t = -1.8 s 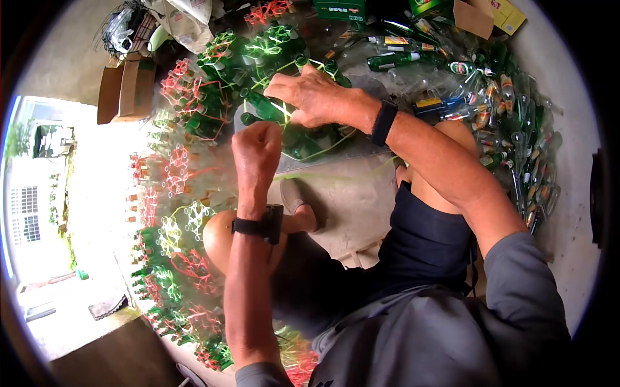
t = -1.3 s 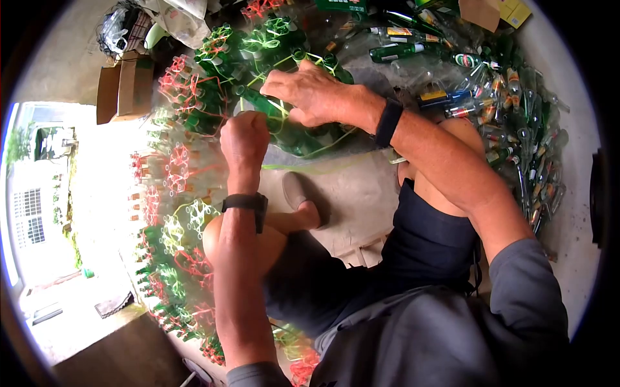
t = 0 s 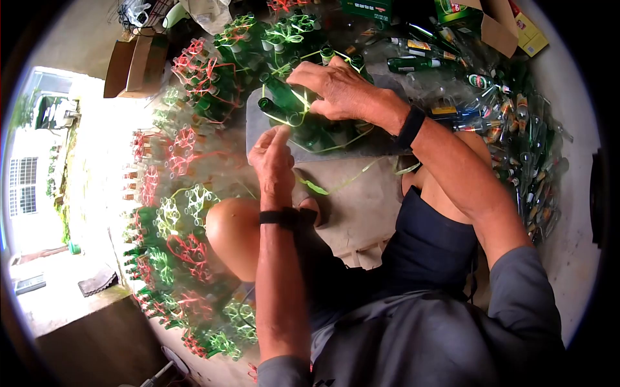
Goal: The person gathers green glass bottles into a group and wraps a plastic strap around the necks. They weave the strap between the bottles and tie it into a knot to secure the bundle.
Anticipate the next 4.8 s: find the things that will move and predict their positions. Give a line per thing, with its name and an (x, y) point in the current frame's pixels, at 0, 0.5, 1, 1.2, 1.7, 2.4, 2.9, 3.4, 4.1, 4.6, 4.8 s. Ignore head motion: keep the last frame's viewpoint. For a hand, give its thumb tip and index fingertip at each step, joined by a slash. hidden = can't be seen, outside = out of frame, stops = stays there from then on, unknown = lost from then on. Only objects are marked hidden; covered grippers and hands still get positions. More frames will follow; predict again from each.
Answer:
bundle of green glass bottles: (315, 118) (300, 120) (275, 128) (275, 128) (275, 128) (275, 128) (275, 128) (275, 128) (291, 103) (297, 102) (304, 98)
light green plastic strap: (295, 120) (294, 121) (289, 119) (290, 119) (289, 116) (294, 105) (293, 101) (292, 103) (284, 108) stops
left hand: (286, 123)/(286, 125) (286, 122)/(286, 124) (285, 116)/(289, 119) (286, 114)/(292, 118) (286, 108)/(291, 115) (286, 105)/(294, 118) (285, 107)/(294, 116) (279, 112)/(285, 120) (267, 115)/(261, 108) (262, 109)/(257, 93) (262, 108)/(258, 92)
right hand: (316, 101)/(293, 80) (302, 93)/(287, 96) (302, 103)/(291, 116) (301, 104)/(291, 117) (294, 98)/(296, 99) (304, 77)/(313, 69) (295, 66)/(300, 62) (306, 69)/(303, 74) (290, 120)/(296, 73) stops

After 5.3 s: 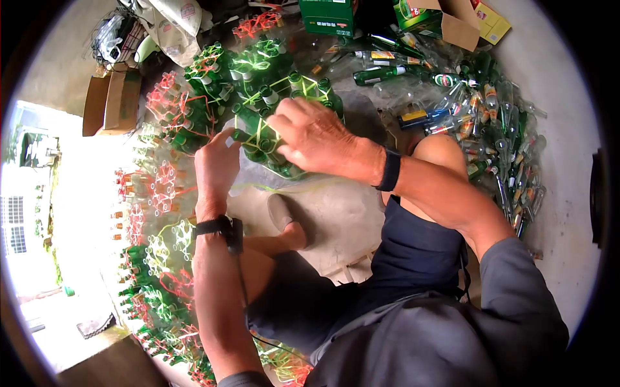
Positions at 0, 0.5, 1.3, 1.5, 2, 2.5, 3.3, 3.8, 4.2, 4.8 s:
bundle of green glass bottles: (283, 128) (286, 127) (308, 122) (307, 122) (308, 122) (311, 119) (301, 125) (298, 128) (305, 124) (322, 112)
light green plastic strap: (260, 134) (272, 127) (295, 133) (297, 135) (297, 141) (294, 135) (292, 141) (288, 145) (297, 139) (323, 122)
left hand: (235, 141)/(233, 128) (236, 142)/(229, 126) (281, 156)/(274, 146) (289, 160)/(279, 150) (290, 156)/(275, 156) (285, 134)/(275, 135) (271, 145)/(265, 150) (270, 150)/(272, 163) (279, 147)/(282, 154) (320, 139)/(324, 143)
right hand: (284, 142)/(272, 114) (326, 115)/(329, 99) (339, 92)/(330, 81) (337, 89)/(325, 78) (312, 145)/(315, 137) (317, 148)/(315, 142) (315, 148)/(316, 139) (313, 153)/(320, 136) (321, 141)/(328, 126) (350, 112)/(341, 98)

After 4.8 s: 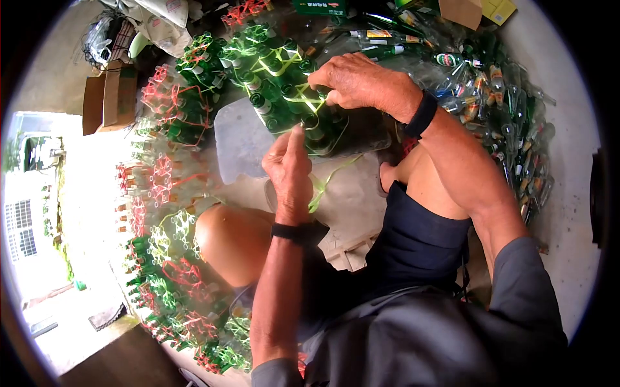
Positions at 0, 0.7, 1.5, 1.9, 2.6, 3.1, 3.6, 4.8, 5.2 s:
bundle of green glass bottles: (298, 99) (292, 104) (270, 109) (270, 109) (270, 109) (270, 109) (270, 109) (276, 106) (274, 105)
light green plastic strap: (302, 108) (299, 120) (291, 130) (291, 126) (299, 110) (296, 105) (292, 106) (288, 119) (283, 119)
left hand: (300, 127)/(305, 130) (300, 133)/(304, 128) (295, 127)/(301, 136) (293, 124)/(302, 141) (296, 121)/(307, 135) (292, 120)/(306, 129) (292, 119)/(304, 131) (277, 131)/(282, 133) (274, 135)/(276, 137)
right hand: (333, 96)/(323, 82) (333, 95)/(318, 80) (319, 109)/(295, 127) (311, 106)/(300, 114) (310, 82)/(311, 73) (295, 71)/(296, 66) (280, 72)/(282, 73) (296, 125)/(285, 87) (296, 117)/(285, 91)

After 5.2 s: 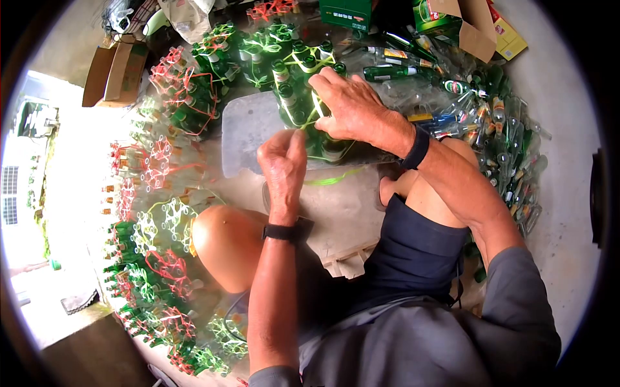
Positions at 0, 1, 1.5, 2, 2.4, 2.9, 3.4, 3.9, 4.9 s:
bundle of green glass bottles: (312, 99) (328, 96) (323, 99) (321, 99) (324, 98) (327, 101) (334, 99) (324, 102) (303, 103)
light green plastic strap: (312, 116) (310, 104) (309, 108) (312, 108) (318, 112) (332, 113) (329, 115) (325, 120) (317, 120)
left hand: (300, 129)/(300, 133) (296, 95)/(292, 95) (289, 105)/(283, 107) (288, 109)/(289, 113) (320, 118)/(319, 121) (328, 118)/(332, 123) (328, 119)/(332, 126) (324, 126)/(324, 127) (318, 116)/(321, 130)
right hand: (324, 116)/(319, 89) (328, 113)/(321, 92) (327, 114)/(324, 93) (331, 124)/(342, 111) (361, 105)/(356, 91) (366, 95)/(354, 83) (368, 93)/(359, 90) (368, 92)/(352, 82) (344, 109)/(326, 121)

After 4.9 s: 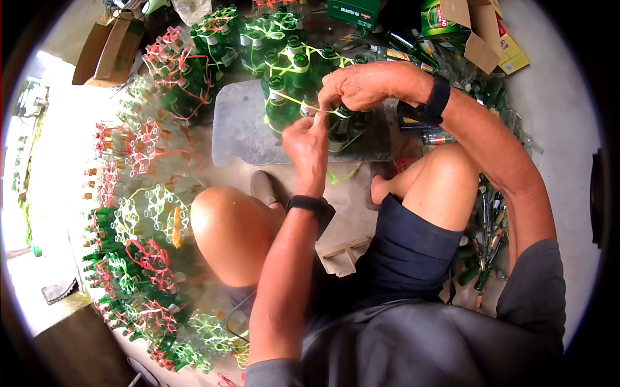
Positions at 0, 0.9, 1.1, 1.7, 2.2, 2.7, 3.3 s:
light green plastic strap: (322, 110) (337, 99) (339, 96) (343, 89) (337, 87) (336, 87) (334, 95)
left hand: (323, 106)/(324, 122) (331, 102)/(337, 117) (333, 102)/(338, 111) (335, 101)/(338, 108) (332, 100)/(338, 108) (332, 99)/(340, 108) (329, 104)/(334, 115)
right hand: (352, 102)/(331, 112) (358, 79)/(360, 72) (360, 75)/(368, 68) (360, 61)/(366, 56) (342, 52)/(341, 52) (340, 52)/(342, 56) (337, 59)/(337, 61)

